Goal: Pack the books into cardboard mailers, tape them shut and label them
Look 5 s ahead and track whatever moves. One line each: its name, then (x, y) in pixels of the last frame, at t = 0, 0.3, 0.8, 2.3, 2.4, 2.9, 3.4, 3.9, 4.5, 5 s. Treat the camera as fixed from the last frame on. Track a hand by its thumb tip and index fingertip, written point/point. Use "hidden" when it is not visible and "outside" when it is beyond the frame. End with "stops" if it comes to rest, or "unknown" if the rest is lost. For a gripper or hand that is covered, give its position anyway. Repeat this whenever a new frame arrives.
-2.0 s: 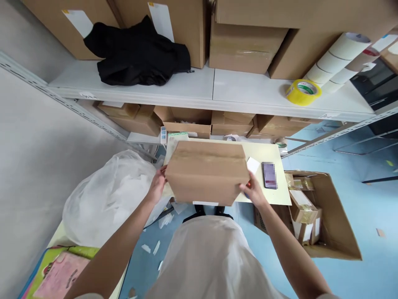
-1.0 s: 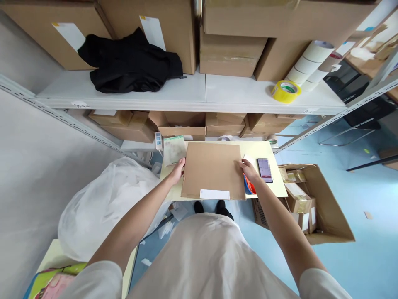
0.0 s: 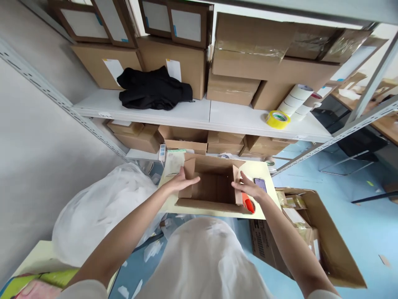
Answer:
brown cardboard mailer box: (213, 183) (212, 180) (212, 184) (214, 175) (214, 176) (215, 176) (217, 177) (215, 174) (217, 184) (216, 182)
book in white foam wrap: (175, 162) (175, 162) (175, 162) (175, 162) (175, 162) (175, 159) (168, 156) (144, 139) (221, 170) (221, 188)
right hand: (233, 183)/(239, 172) (235, 185)/(238, 172) (249, 192)/(246, 179) (182, 181)/(192, 158) (182, 181)/(192, 158) unknown

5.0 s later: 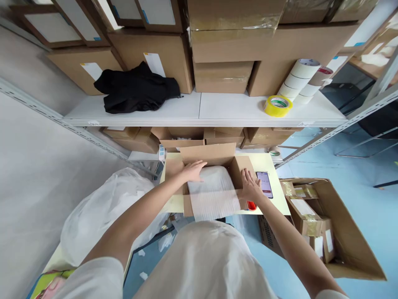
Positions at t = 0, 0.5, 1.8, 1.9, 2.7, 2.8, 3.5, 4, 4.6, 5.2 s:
brown cardboard mailer box: (213, 180) (212, 177) (211, 175) (212, 176) (211, 170) (210, 171) (211, 173) (212, 173) (203, 167) (201, 168)
book in white foam wrap: (212, 191) (197, 180) (197, 180) (197, 180) (197, 180) (197, 180) hidden hidden hidden hidden
blue and orange tape dispenser: (251, 204) (251, 204) (251, 204) (251, 204) (251, 204) (251, 204) (251, 204) (251, 204) (251, 204) (251, 185)
right hand: (236, 195)/(242, 170) (234, 195)/(242, 171) (241, 183)/(251, 168) (248, 176)/(258, 166) (236, 175)/(238, 167) (232, 174)/(238, 157) (234, 167)/(230, 165) (235, 168)/(233, 163) (228, 164)/(227, 160) (252, 196)/(253, 198)

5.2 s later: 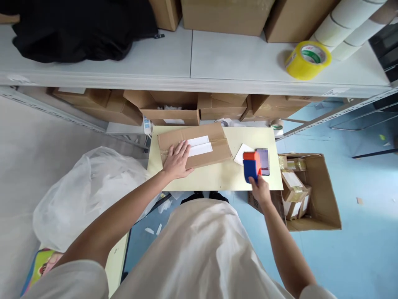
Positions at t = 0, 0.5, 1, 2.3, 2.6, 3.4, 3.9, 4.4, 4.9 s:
brown cardboard mailer box: (195, 148) (208, 164) (205, 165) (208, 165) (207, 163) (194, 158) (184, 152) stops
blue and orange tape dispenser: (251, 166) (223, 157) (225, 155) (226, 159) (225, 159) (242, 158) (222, 154) (221, 158) (241, 159)
left hand: (193, 169)/(191, 146) (201, 185)/(205, 161) (206, 145)/(213, 149) (175, 156)/(174, 149) (192, 185)/(192, 148) (179, 179)/(175, 145) (216, 171)/(209, 141) (217, 171)/(213, 157) (210, 155)/(207, 137)
right hand: (250, 178)/(251, 178) (231, 149)/(243, 159) (230, 146)/(239, 158) (228, 153)/(241, 161) (228, 150)/(240, 161) (246, 151)/(254, 159) (226, 146)/(231, 155) (221, 152)/(225, 154) (246, 166)/(247, 167)

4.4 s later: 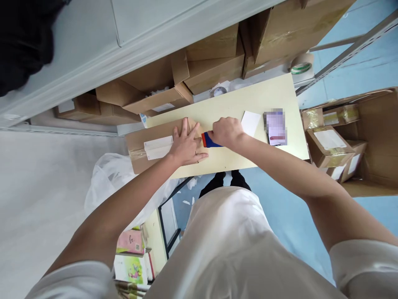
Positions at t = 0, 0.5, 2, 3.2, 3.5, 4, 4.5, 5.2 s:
brown cardboard mailer box: (163, 146) (161, 149) (154, 151) (174, 142) (180, 137) (194, 136) (203, 138) (190, 143)
blue and orange tape dispenser: (213, 140) (240, 134) (246, 146) (246, 146) (242, 148) (236, 146) (239, 150) (227, 168)
left hand: (208, 156)/(203, 140) (194, 141)/(187, 119) (137, 174)/(143, 159) (151, 134)/(136, 120) (196, 133)/(194, 106) (204, 136)/(202, 122) (240, 131)/(234, 134) (206, 134)/(202, 131)
right hand: (209, 133)/(218, 133) (245, 142)/(249, 142) (194, 163)/(195, 141) (213, 135)/(219, 126) (235, 160)/(241, 150) (244, 154)/(244, 161) (248, 156)/(244, 162) (232, 165)/(227, 176)

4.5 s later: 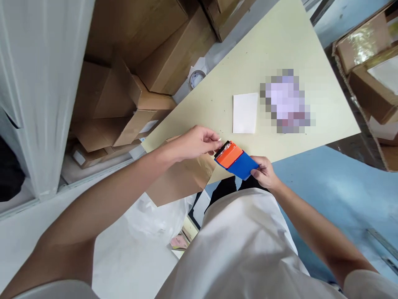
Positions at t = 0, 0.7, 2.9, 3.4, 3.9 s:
brown cardboard mailer box: (177, 176) (180, 164) (157, 206) (156, 197) (152, 195)
blue and orange tape dispenser: (236, 160) (231, 178) (198, 132) (194, 124) (197, 109)
left hand: (225, 144)/(222, 145) (195, 145)/(190, 142) (178, 165)/(159, 142) (172, 156)/(150, 133) (173, 155)/(150, 131)
right hand: (249, 170)/(248, 173) (238, 172)/(235, 185) (203, 150)/(192, 133) (196, 138)/(183, 128) (198, 115)/(190, 110)

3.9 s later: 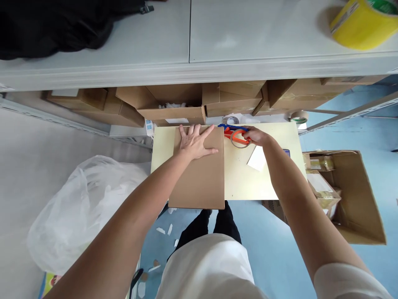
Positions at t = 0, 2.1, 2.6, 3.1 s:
brown cardboard mailer box: (198, 167) (190, 152) stops
left hand: (217, 150)/(212, 125) (209, 157)/(206, 130) unknown
right hand: (243, 138)/(236, 133) (248, 136)/(246, 134) unknown

